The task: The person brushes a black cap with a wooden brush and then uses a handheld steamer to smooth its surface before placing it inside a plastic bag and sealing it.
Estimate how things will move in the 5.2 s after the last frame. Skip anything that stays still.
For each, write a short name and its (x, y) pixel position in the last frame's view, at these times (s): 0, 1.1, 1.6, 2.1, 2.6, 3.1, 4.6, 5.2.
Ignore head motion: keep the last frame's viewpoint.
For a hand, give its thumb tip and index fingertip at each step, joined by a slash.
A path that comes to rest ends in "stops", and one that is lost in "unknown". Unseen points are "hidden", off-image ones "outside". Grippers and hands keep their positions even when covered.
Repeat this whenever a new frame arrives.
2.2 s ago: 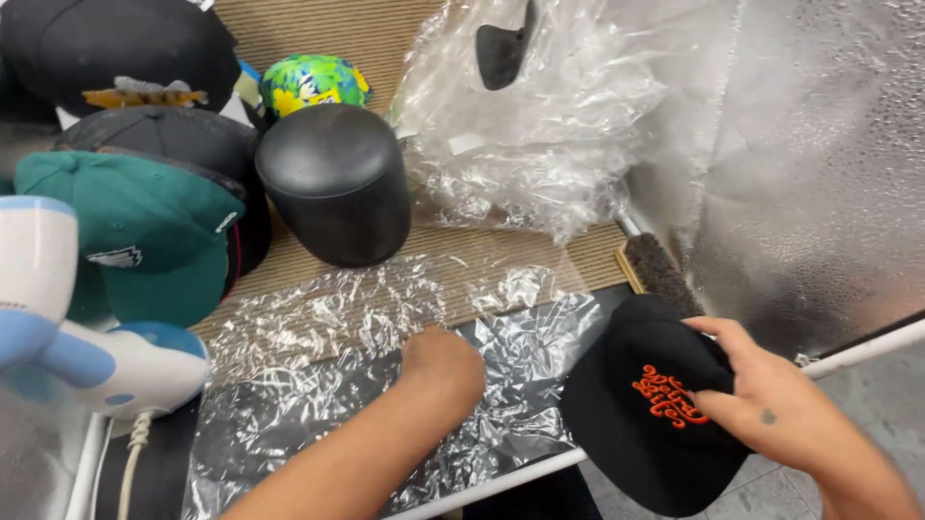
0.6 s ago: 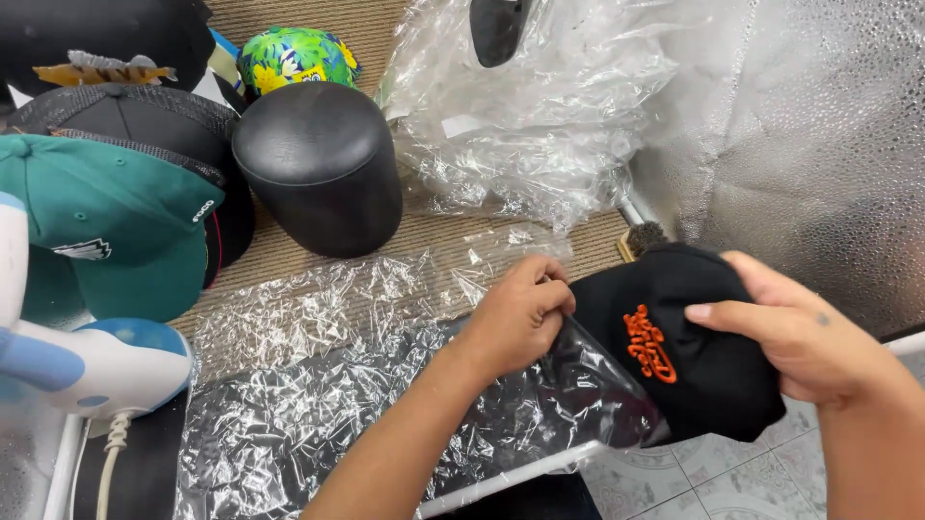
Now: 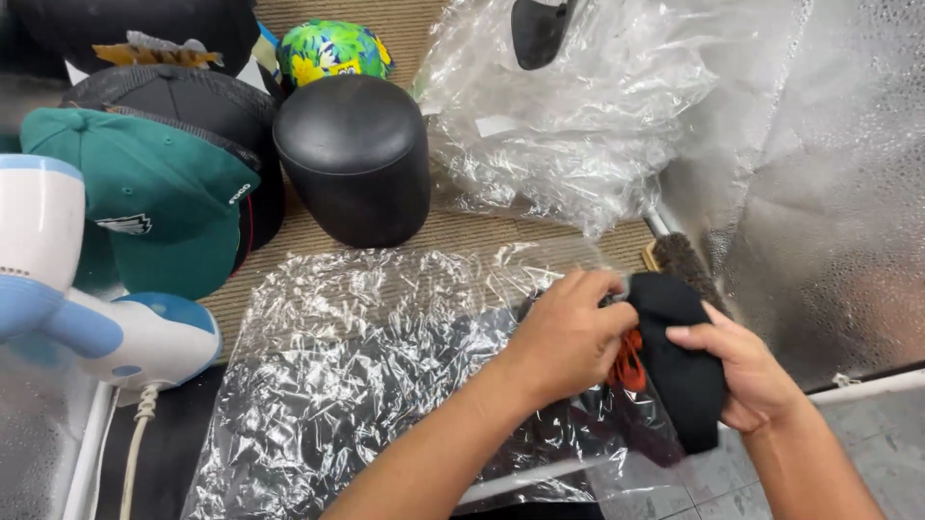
black cap with orange lettering: (647, 368) (478, 367) (400, 373) (416, 402) (367, 401) (384, 392) (469, 392) (446, 394)
clear plastic bag: (412, 378) (457, 372) (469, 379) (471, 400) (492, 378) (480, 369) (563, 354) (534, 360)
left hand: (613, 328)/(622, 327) (750, 420)/(755, 380) (761, 394)/(750, 403) (448, 249)/(457, 233) (398, 253)/(389, 286) (370, 246)/(349, 280) (582, 180)/(560, 180) (522, 234)/(504, 238)
right hand: (675, 335)/(654, 297) (525, 320)/(520, 337) (472, 343)/(436, 330) (474, 357)/(464, 321) (729, 320)/(633, 346) (725, 343)/(714, 296) (766, 426)/(764, 403) (703, 443)/(660, 424)

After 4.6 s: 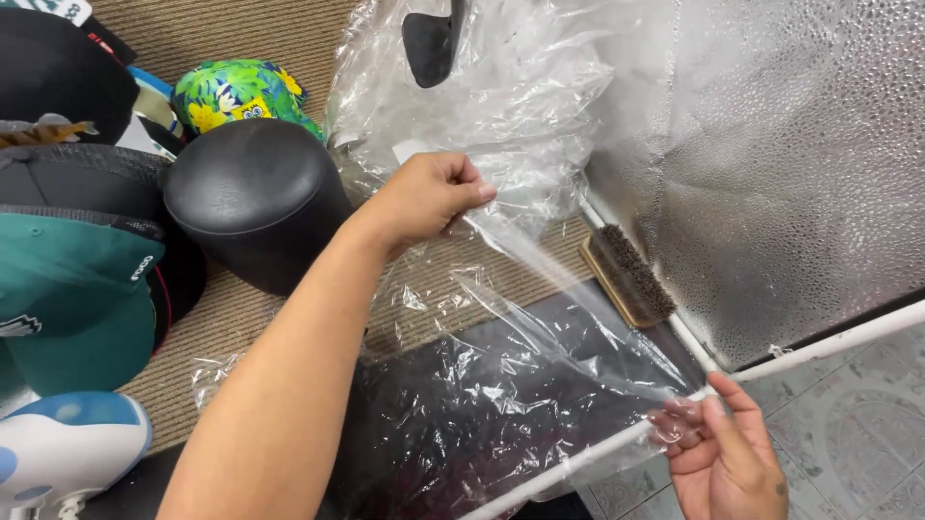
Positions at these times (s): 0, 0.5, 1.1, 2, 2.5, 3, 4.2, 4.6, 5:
black cap with orange lettering: (415, 433) (396, 437) (432, 427) (407, 451) (333, 483) (342, 504) outside (380, 403) (366, 419)
clear plastic bag: (506, 373) (481, 382) (495, 393) (469, 370) (284, 414) (310, 455) (362, 509) (392, 411) (368, 422)
left hand: (489, 196)/(466, 201) (444, 258)/(430, 263) (445, 262)/(432, 272) (344, 248)/(338, 269) outside/(35, 428) (17, 480)/(79, 481) outside (203, 387)/(207, 390) (235, 447)/(223, 445)
right hand: (714, 405)/(710, 381) (660, 432)/(619, 418) (634, 442)/(619, 426) (538, 437)/(535, 404) (481, 326)/(469, 314) (473, 326)/(467, 311) (503, 420)/(483, 397) (451, 286)/(444, 264) (459, 325)/(472, 295)

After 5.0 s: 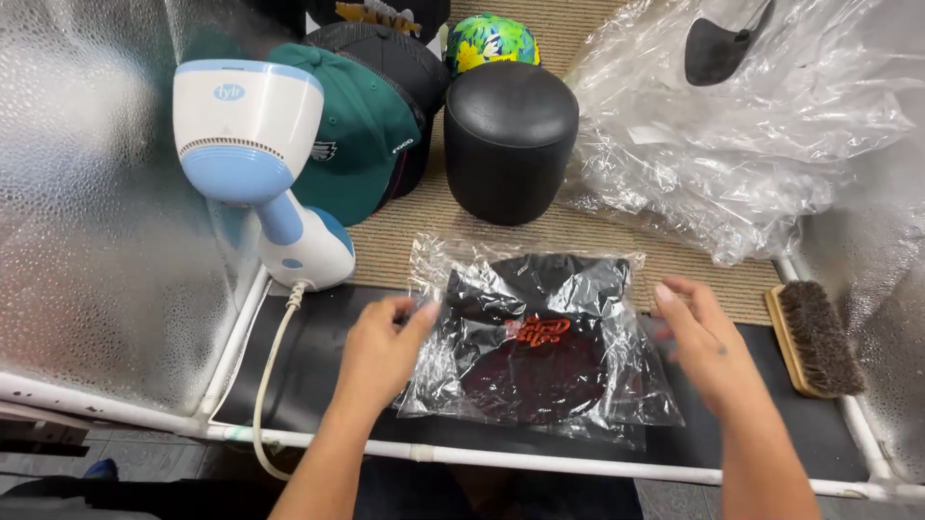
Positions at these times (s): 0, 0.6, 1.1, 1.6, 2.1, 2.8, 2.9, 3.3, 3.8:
left hand: (437, 304)/(413, 303) (423, 326)/(419, 334) (425, 323)/(420, 322) (425, 274)/(426, 286) (412, 272)/(405, 278) (521, 321)/(446, 265) stops
right hand: (655, 296)/(664, 281) (625, 359)/(623, 334) (626, 314)/(627, 301) (627, 267)/(624, 281) (631, 262)/(632, 266) (536, 316)/(580, 262) stops

